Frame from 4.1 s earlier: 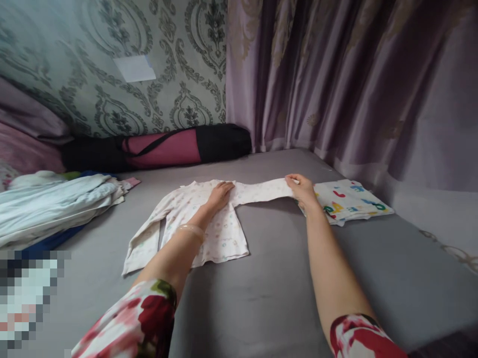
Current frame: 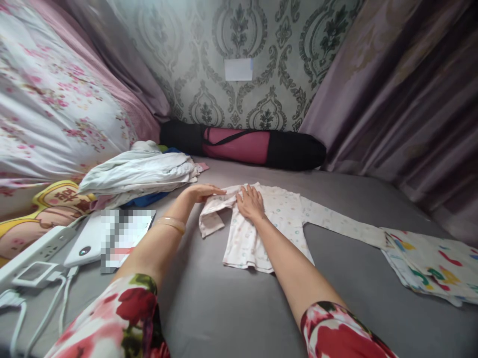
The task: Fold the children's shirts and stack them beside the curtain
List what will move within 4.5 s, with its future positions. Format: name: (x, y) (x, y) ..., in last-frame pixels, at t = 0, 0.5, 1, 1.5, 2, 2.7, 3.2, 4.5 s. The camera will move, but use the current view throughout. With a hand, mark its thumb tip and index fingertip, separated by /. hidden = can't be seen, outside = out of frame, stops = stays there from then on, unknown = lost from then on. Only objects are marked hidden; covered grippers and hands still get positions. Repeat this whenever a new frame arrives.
left hand: (230, 196)/(227, 197) (189, 192)/(185, 192) (181, 187)/(182, 189) (178, 192)/(178, 192) (225, 189)/(225, 185) (198, 199)/(195, 192) (198, 199)/(194, 192) (231, 252)/(222, 258)
right hand: (238, 195)/(242, 187) (237, 196)/(242, 188) (233, 195)/(232, 188) (227, 194)/(234, 186) (229, 196)/(234, 186) (228, 194)/(233, 187) (258, 198)/(254, 191) (316, 272)/(321, 282)

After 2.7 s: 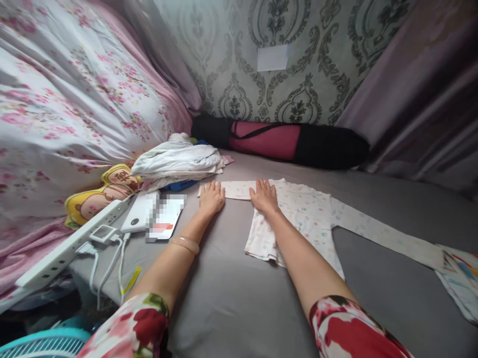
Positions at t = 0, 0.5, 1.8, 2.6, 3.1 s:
left hand: (224, 190)/(221, 183) (224, 190)/(221, 183) (254, 243)/(245, 248) (277, 252)/(279, 246) (355, 299)/(350, 295)
right hand: (252, 188)/(258, 181) (285, 195)/(280, 187) (346, 281)/(351, 292) (342, 276)/(347, 284) (349, 230)/(338, 226)

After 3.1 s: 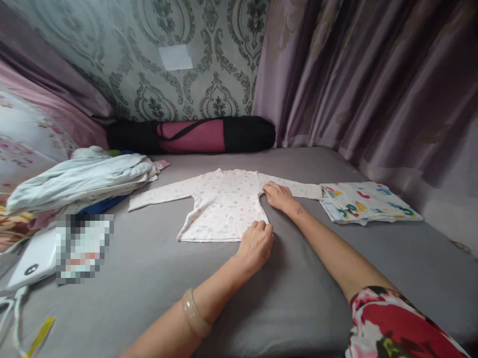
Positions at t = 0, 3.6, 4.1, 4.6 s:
left hand: (272, 237)/(270, 236) (216, 218)/(207, 204) (214, 240)/(212, 224) (205, 237)/(205, 245)

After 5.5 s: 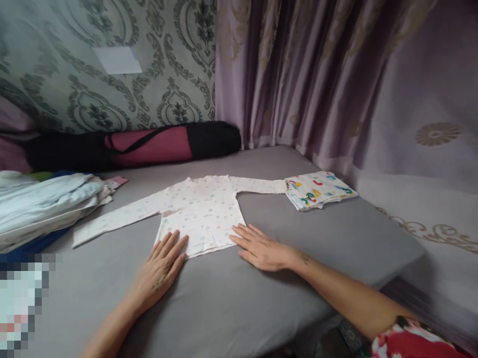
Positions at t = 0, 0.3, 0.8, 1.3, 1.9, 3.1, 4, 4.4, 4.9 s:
white long-sleeved children's shirt with pastel dots: (202, 211) (202, 211) (200, 212) (204, 211) (206, 212) (206, 215) (208, 215) stops
left hand: (183, 256)/(187, 237) (183, 257)/(187, 237) (184, 257)/(187, 237) (186, 256)/(188, 238) (226, 190)/(231, 187) (237, 191)/(236, 177) (180, 177)/(194, 183) (191, 183)/(190, 183) (182, 185)/(182, 183)
right hand: (240, 254)/(229, 238) (271, 196)/(264, 198) (281, 186)/(281, 184) (271, 163)/(271, 162) (269, 153)/(271, 153) (237, 150)/(240, 152) unknown

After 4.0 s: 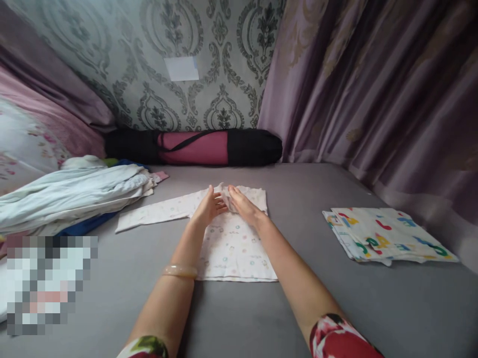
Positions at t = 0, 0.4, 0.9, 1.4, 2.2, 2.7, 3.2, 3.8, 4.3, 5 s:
left hand: (213, 185)/(225, 192) (222, 194)/(221, 192) (214, 193)/(213, 190) (208, 198)/(210, 188) (230, 204)/(226, 195) (230, 204)/(226, 195) (220, 233)/(214, 217) (218, 238)/(213, 223) stops

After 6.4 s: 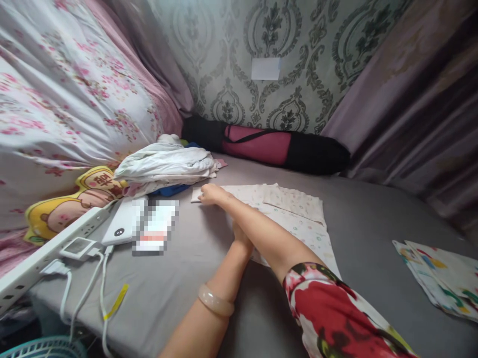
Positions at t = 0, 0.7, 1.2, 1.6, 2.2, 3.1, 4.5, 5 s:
left hand: (255, 212)/(258, 210) (273, 221)/(278, 215) (276, 230)/(273, 216) (275, 229)/(269, 213) (272, 225)/(268, 210) (273, 228)/(265, 208) (261, 224)/(261, 226) (261, 223)/(262, 225)
right hand: (197, 199)/(202, 194) (216, 178)/(213, 175) (277, 167)/(278, 163) (312, 197)/(314, 194) (314, 206)/(308, 199) (292, 203)/(298, 197) (251, 192)/(253, 185) (266, 189)/(270, 182)

